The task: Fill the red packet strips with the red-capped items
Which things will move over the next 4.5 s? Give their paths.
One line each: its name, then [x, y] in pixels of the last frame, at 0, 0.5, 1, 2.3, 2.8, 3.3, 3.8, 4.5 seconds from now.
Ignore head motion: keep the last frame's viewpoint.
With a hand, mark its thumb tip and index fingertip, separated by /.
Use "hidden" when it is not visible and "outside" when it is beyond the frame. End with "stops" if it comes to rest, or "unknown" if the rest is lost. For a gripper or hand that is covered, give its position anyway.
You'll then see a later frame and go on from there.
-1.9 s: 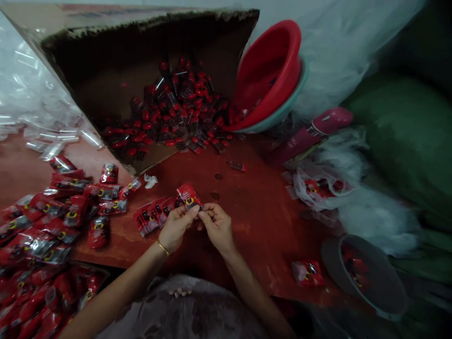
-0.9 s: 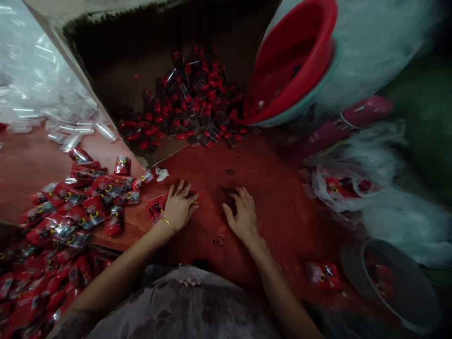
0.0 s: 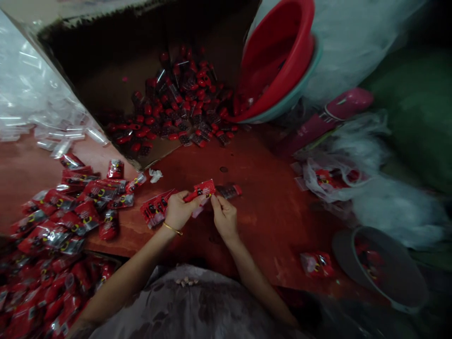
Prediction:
small red-capped bottle: [230, 190] [230, 190] [230, 190] [230, 190] [225, 187] [228, 213] [223, 209] [219, 203]
red printed packet sleeve: [204, 191] [213, 187] [212, 191] [212, 188] [201, 186] [207, 190] [208, 192] [209, 187]
left hand: [204, 195]/[196, 204] [202, 196]/[196, 174] [213, 191]/[209, 194] [213, 192]/[213, 185] [206, 183]/[204, 188] [209, 187]/[207, 187] [217, 196]/[215, 197] [217, 194]/[215, 194]
right hand: [214, 196]/[212, 208] [221, 193]/[216, 200] [229, 189]/[222, 199] [220, 192]/[215, 196] [223, 192]/[230, 188] [236, 219]/[231, 218] [230, 214]/[226, 217] [223, 209]/[216, 210]

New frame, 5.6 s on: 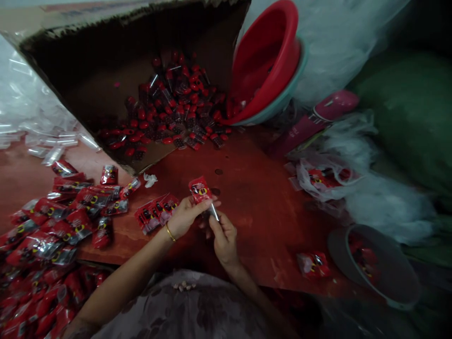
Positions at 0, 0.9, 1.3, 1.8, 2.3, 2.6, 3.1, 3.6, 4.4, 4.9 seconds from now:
small red-capped bottle: [210, 207] [209, 204] [208, 202] [210, 202] [204, 200] [187, 200] hidden hidden hidden hidden
red printed packet sleeve: [201, 191] [211, 207] [208, 190] [207, 189] [202, 190] [185, 193] hidden hidden hidden hidden
red printed packet sleeve: hidden [207, 230] [207, 230] [207, 230] [207, 230] [207, 230] [208, 223] [211, 206] [170, 179] [158, 171]
left hand: [212, 200]/[217, 201] [219, 218]/[211, 221] [212, 199]/[217, 202] [206, 197]/[218, 200] [202, 196]/[208, 203] [188, 202]/[192, 206] [94, 194]/[116, 189] [206, 204]/[208, 205] [173, 178]/[176, 182] [163, 164]/[162, 171]
right hand: [211, 217]/[205, 214] [221, 202]/[221, 203] [234, 203]/[234, 194] [214, 210]/[212, 221] [205, 213]/[203, 210] [191, 208]/[192, 213] [206, 222]/[210, 215] [211, 210]/[212, 201] [186, 158]/[187, 156] [186, 94]/[197, 82]

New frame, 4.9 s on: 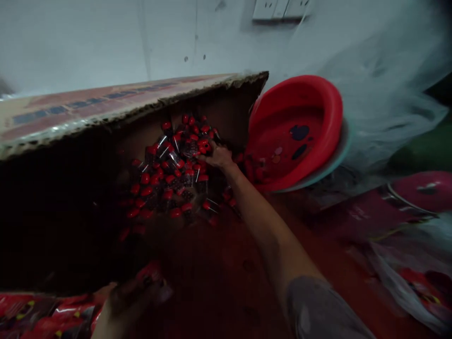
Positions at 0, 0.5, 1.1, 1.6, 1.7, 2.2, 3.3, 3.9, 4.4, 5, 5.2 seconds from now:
red printed packet sleeve: [154, 281] [163, 310] outside outside outside hidden outside outside outside outside outside
small red-capped bottle: hidden hidden [285, 324] outside outside hidden outside outside outside hidden hidden
left hand: [161, 281]/[159, 284] [169, 321]/[163, 332] outside outside outside outside outside outside outside outside outside
right hand: [197, 155]/[208, 141] [208, 191]/[207, 181] outside outside outside outside outside outside outside outside outside

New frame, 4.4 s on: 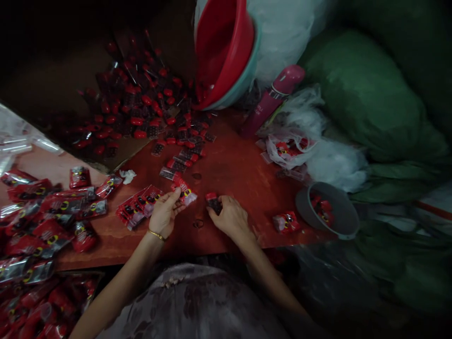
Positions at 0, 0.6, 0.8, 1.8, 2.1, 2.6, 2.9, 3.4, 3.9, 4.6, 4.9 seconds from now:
red printed packet sleeve: [184, 193] [189, 196] [186, 196] [184, 192] [183, 188] [174, 188] [165, 195] hidden hidden hidden hidden
small red-capped bottle: [214, 202] [207, 215] [207, 213] [204, 203] [199, 202] [186, 200] hidden hidden hidden hidden hidden
small red-capped bottle: [169, 174] [169, 174] [169, 174] [169, 174] [169, 174] [169, 174] [169, 174] [178, 183] [190, 181] stops
red printed packet sleeve: [157, 197] [157, 197] [157, 197] [157, 197] [157, 197] [157, 197] [157, 197] [157, 197] [159, 198] [162, 190] [160, 191]
left hand: [183, 189]/[178, 195] [186, 192]/[184, 199] [185, 193]/[183, 199] [196, 199]/[192, 196] [194, 197]/[195, 198] [185, 196]/[184, 202] [173, 202]/[174, 208] [105, 196]/[112, 189] [157, 195]/[159, 190] [158, 191]/[161, 185] [165, 192]/[163, 186]
right hand: [209, 207]/[217, 203] [210, 215]/[208, 214] [209, 212]/[207, 212] [204, 204]/[202, 204] [200, 204]/[199, 203] [189, 207]/[190, 204] [170, 207]/[182, 208] [186, 184]/[175, 179] [183, 196]/[180, 193] [169, 196]/[169, 188] [170, 190]/[166, 197]

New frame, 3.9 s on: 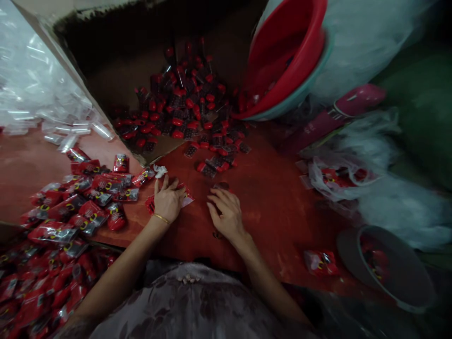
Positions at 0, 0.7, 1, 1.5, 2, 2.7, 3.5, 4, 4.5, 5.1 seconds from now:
small red-capped bottle: [220, 189] [223, 191] [223, 191] [223, 191] [222, 190] [229, 198] [221, 217] [214, 211] [212, 205] [213, 201]
red printed packet sleeve: [185, 198] [193, 192] [192, 192] [194, 193] [198, 190] [199, 191] [207, 199] [202, 192] [201, 187] [206, 187]
left hand: [184, 194]/[186, 190] [189, 192]/[191, 186] [197, 195]/[195, 188] [199, 194]/[196, 194] [197, 183]/[194, 187] [199, 185]/[194, 189] [212, 198]/[208, 197] [215, 199]/[216, 201] [213, 198]/[219, 205] [217, 201]/[216, 208]
right hand: [211, 203]/[208, 198] [198, 199]/[198, 191] [201, 194]/[196, 199] [204, 194]/[200, 199] [222, 203]/[213, 194] [229, 204]/[227, 198] [224, 216]/[217, 215] [218, 211]/[211, 209] [216, 207]/[211, 210] [217, 204]/[211, 207]

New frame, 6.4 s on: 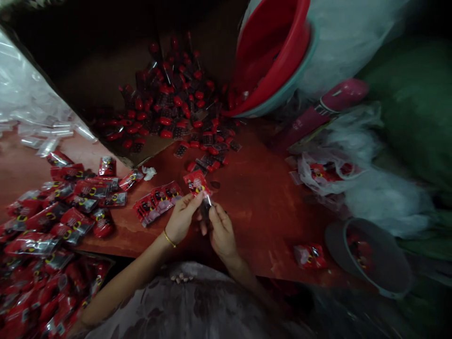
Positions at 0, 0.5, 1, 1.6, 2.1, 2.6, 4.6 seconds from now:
red printed packet sleeve: [197, 185] [197, 185] [203, 191] [207, 192] [205, 195] [192, 197] hidden
left hand: [203, 194]/[212, 199] [211, 199]/[214, 202] [218, 205]/[221, 211] [220, 204]/[219, 210] [214, 208]/[211, 218] [204, 206]/[204, 214] [228, 241]/[221, 244]
right hand: [210, 209]/[201, 212] [209, 210]/[201, 218] [209, 215]/[201, 221] [212, 214]/[203, 213] [212, 211]/[204, 214] [203, 208]/[204, 221] unknown

